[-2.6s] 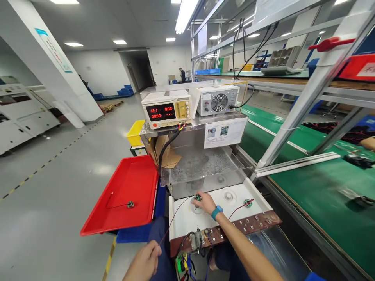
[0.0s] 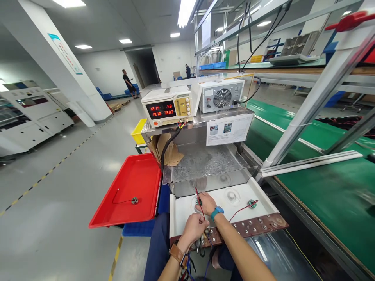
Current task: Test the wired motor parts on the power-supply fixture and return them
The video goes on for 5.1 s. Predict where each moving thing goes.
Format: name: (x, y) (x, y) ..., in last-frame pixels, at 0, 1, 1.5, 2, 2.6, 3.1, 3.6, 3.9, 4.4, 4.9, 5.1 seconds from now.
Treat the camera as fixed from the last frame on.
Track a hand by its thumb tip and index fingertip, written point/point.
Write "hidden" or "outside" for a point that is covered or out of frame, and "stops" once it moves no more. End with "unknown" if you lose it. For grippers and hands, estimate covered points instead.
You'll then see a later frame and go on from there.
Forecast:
round motor part with red and black wires: (199, 201) (337, 196) outside outside hidden hidden hidden hidden hidden hidden hidden
round motor part with red and black wires: hidden hidden hidden outside (204, 200) (199, 202) stops
left hand: (206, 223)/(204, 227) (235, 188)/(228, 180) unknown
right hand: (197, 205)/(198, 200) (318, 190)/(321, 193) outside outside (199, 206)/(200, 199) (198, 206)/(199, 201) stops

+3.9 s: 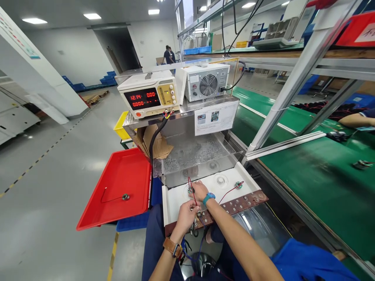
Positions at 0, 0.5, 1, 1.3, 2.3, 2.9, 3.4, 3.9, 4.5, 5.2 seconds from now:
round motor part with red and black wires: (192, 190) (191, 191) (190, 191) (189, 191) (308, 168) (374, 163) (374, 163) hidden hidden hidden
round motor part with red and black wires: hidden hidden hidden hidden hidden hidden outside (193, 187) (189, 191) (191, 190)
left hand: (200, 206)/(200, 206) (198, 208)/(200, 207) (196, 209)/(199, 208) (196, 209)/(199, 208) (214, 194)/(210, 190) unknown
right hand: (190, 195)/(191, 189) (190, 195)/(191, 189) (190, 195)/(190, 190) (190, 196)/(190, 190) (298, 163)/(300, 166) outside outside (192, 191)/(194, 187) (188, 194)/(191, 189) (189, 193)/(191, 187)

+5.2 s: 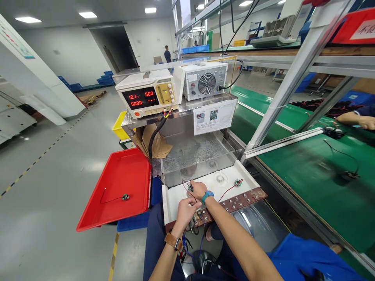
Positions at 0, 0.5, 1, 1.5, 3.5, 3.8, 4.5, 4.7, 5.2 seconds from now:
round motor part with red and black wires: hidden hidden hidden hidden outside outside (188, 189) stops
right hand: (189, 192)/(191, 186) (189, 192)/(190, 186) (189, 192)/(189, 186) (189, 192)/(189, 187) outside outside (187, 191)/(191, 187) stops

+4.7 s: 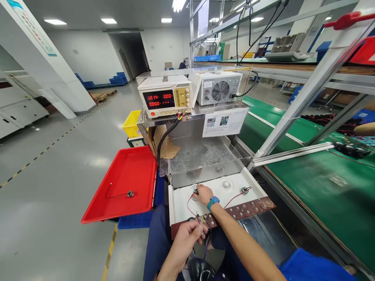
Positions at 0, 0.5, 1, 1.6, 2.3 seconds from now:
left hand: (204, 223)/(208, 232) (210, 203)/(208, 203) (211, 205)/(206, 203) (207, 208)/(204, 206) (205, 210)/(203, 207)

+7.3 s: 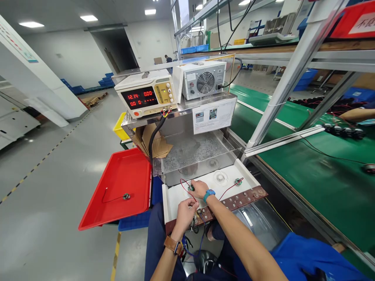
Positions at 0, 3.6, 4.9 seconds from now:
round motor part with red and black wires: hidden outside (189, 189)
left hand: (199, 203)/(199, 206) (225, 194)/(222, 184) (190, 208)/(190, 210)
right hand: (189, 192)/(192, 185) outside (188, 193)/(189, 188)

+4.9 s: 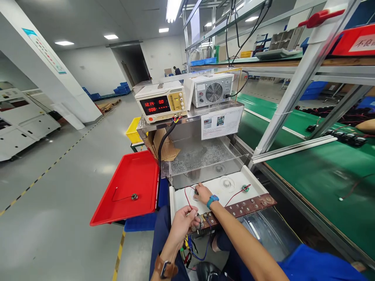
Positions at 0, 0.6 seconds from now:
left hand: (198, 209)/(198, 212) (206, 205)/(203, 210)

